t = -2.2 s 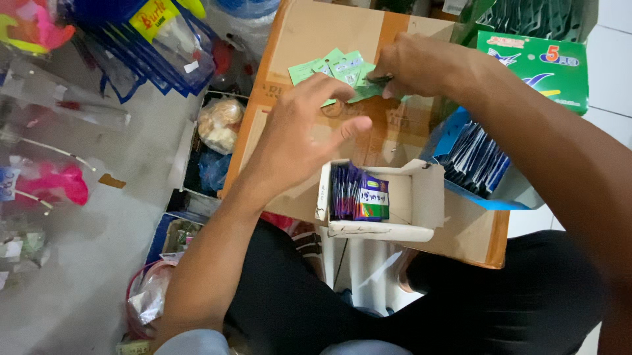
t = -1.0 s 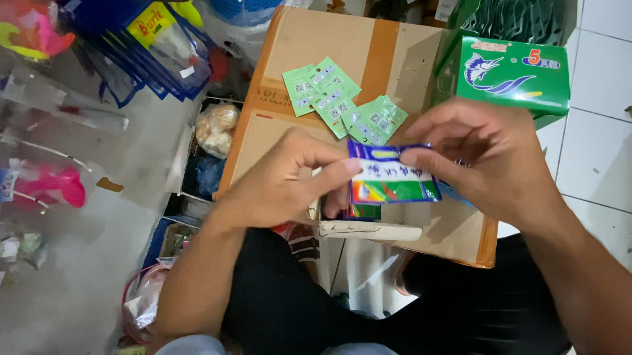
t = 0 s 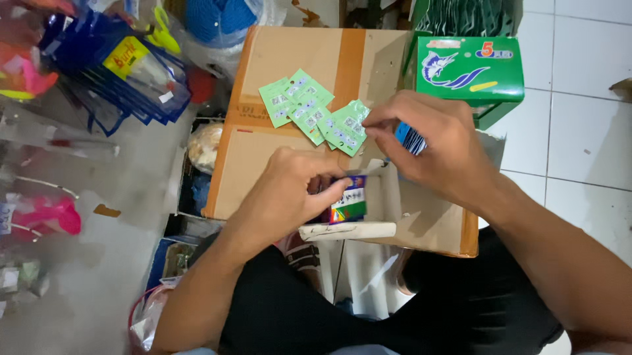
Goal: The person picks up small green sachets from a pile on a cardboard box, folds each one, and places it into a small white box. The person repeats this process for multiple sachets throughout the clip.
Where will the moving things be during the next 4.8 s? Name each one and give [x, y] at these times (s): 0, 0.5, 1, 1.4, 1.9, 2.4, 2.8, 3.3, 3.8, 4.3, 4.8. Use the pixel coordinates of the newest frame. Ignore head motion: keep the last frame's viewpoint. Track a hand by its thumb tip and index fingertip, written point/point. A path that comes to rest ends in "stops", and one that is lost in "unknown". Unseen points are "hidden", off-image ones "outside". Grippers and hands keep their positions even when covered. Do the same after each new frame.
green and purple sachet: [342, 133] [342, 133] [342, 133] [330, 127] [333, 111] [345, 98] [324, 129] [331, 148] [344, 171] stops
left hand: [347, 186]/[343, 185] [352, 180]/[344, 166] [281, 83]/[284, 93] [314, 82]/[319, 84] [334, 105]/[336, 103] [339, 99]/[340, 116] [317, 135]/[314, 156] [326, 154]/[312, 169] [339, 186]/[318, 189] [341, 173]/[309, 165] [327, 161]/[349, 118]
right hand: [369, 125]/[373, 128] [361, 116]/[365, 116] [336, 150]/[342, 104] [350, 134]/[350, 140] [355, 97]/[368, 111] [361, 108]/[360, 102] [363, 141]/[356, 128] [355, 149]/[353, 143] [357, 142]/[356, 136] [364, 130]/[365, 122] [372, 117]/[372, 109]

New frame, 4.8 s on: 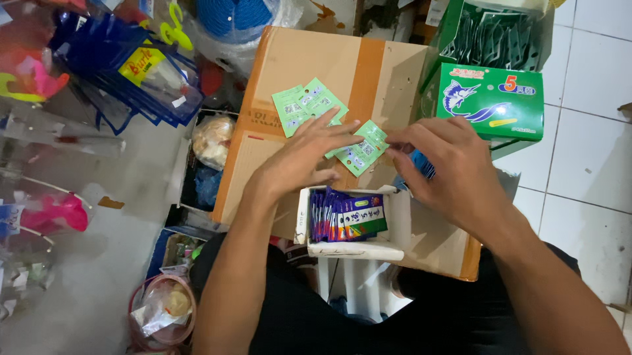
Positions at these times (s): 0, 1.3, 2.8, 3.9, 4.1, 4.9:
green and purple sachet: [362, 148] [362, 156] [378, 165] [367, 203] [361, 205] [361, 220]
left hand: [337, 180]/[363, 139] [357, 164]/[364, 139] [341, 175]/[324, 193] [345, 211]/[314, 222] [348, 204]/[329, 220] [317, 144]/[317, 124]
right hand: [390, 151]/[391, 143] [390, 156]/[389, 142] [410, 158]/[431, 126] [376, 184]/[382, 190] [370, 190]/[374, 187] [367, 200]/[356, 208]

